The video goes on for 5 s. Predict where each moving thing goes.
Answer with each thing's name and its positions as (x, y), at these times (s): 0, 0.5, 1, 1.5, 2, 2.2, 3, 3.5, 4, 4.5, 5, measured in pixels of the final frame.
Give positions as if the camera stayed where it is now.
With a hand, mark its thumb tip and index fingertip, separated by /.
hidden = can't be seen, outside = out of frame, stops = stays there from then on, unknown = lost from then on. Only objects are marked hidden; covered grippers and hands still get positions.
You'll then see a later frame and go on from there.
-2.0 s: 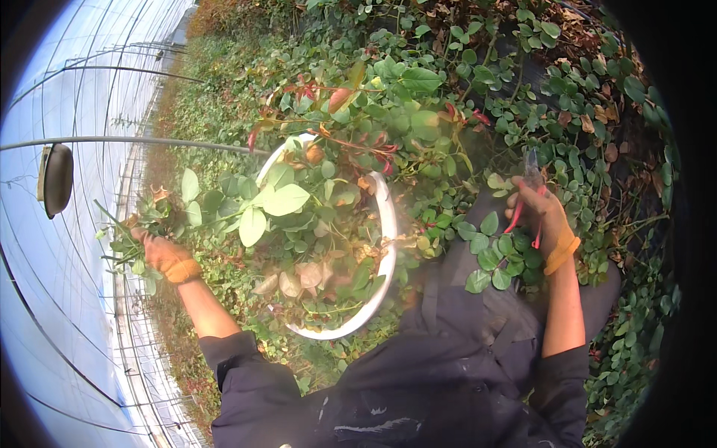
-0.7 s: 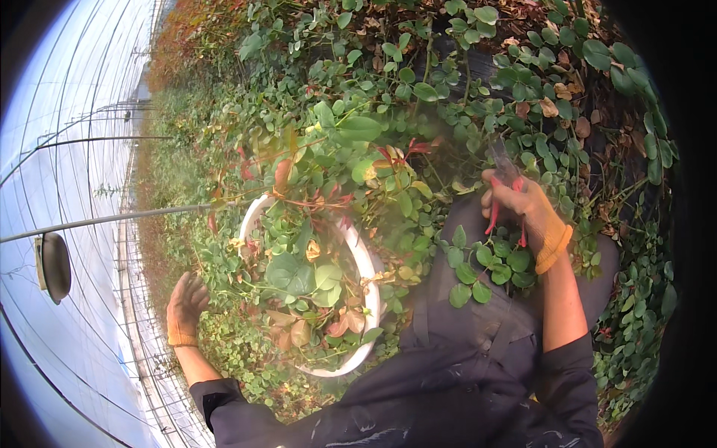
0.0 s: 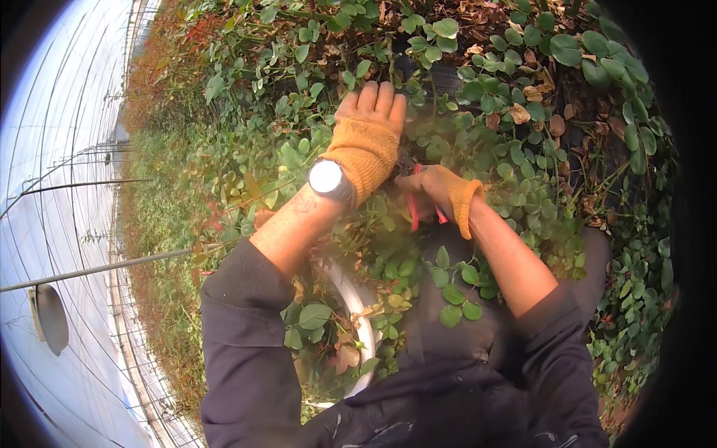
red-handled pruning shears: (413, 179) (397, 166) (382, 165) (379, 155) (391, 180) (389, 177) (430, 172) (426, 202) (389, 197) (387, 189) (384, 180)
forked green leafy rose stem: hidden (343, 164) (330, 166) (330, 165) (335, 175) (334, 173) (253, 217) (300, 262) (295, 259) (310, 253) (290, 235)
left hand: (387, 147)/(395, 98) (344, 151)/(342, 136) (334, 150)/(331, 145) (329, 149)/(324, 143) (354, 173)/(343, 165) (348, 169)/(341, 162) (248, 215)/(242, 202) (314, 299)/(299, 279) (319, 299)/(297, 278) (324, 293)/(303, 282) (306, 302)/(288, 283)
right hand: (401, 183)/(406, 196) (383, 170)/(387, 183) (369, 173)/(383, 182) (368, 162)/(374, 171) (374, 176)/(381, 186) (371, 169)/(378, 182) (418, 176)/(417, 173) (418, 211)/(415, 203) (369, 185)/(375, 194) (383, 180)/(381, 180) (373, 193)/(380, 193)

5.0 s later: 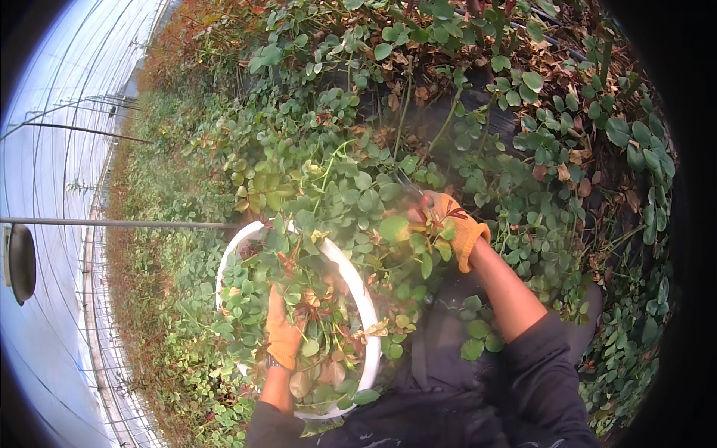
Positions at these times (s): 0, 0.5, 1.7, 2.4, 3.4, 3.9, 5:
red-handled pruning shears: (419, 199) (490, 219) (517, 230) (557, 225) (617, 346) (639, 348) (621, 354)
forked green leafy rose stem: (303, 233) (281, 268) (273, 282) (284, 277) hidden hidden hidden
left hand: (303, 306)/(287, 283) (183, 336)/(168, 323) (283, 324)/(272, 303) (194, 307)/(176, 289) (321, 168)/(300, 147) (549, 111)/outside (644, 326)/(642, 305)
right hand: (407, 210)/(411, 212) (482, 230)/(471, 216) (506, 237)/(497, 220) (545, 234)/(534, 210) (611, 351)/(612, 325) (637, 356)/(640, 330) (623, 356)/(623, 335)

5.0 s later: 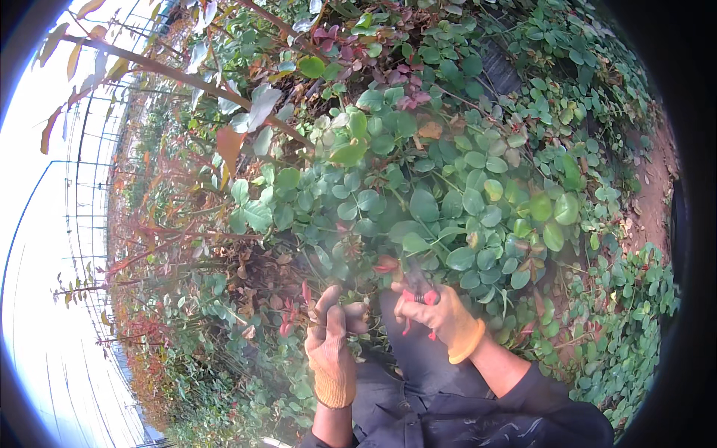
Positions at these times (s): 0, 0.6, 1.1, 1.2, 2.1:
red-handled pruning shears: (419, 293) (397, 306) (395, 324) (394, 329) (423, 307)
small reddish rose sprig: (300, 308) outside outside outside hidden
left hand: (334, 306)/(336, 289) outside outside outside (379, 210)/(361, 190)
right hand: (403, 306)/(395, 291) (381, 315)/(383, 303) (381, 333)/(375, 319) (378, 339)/(371, 325) (407, 318)/(401, 305)

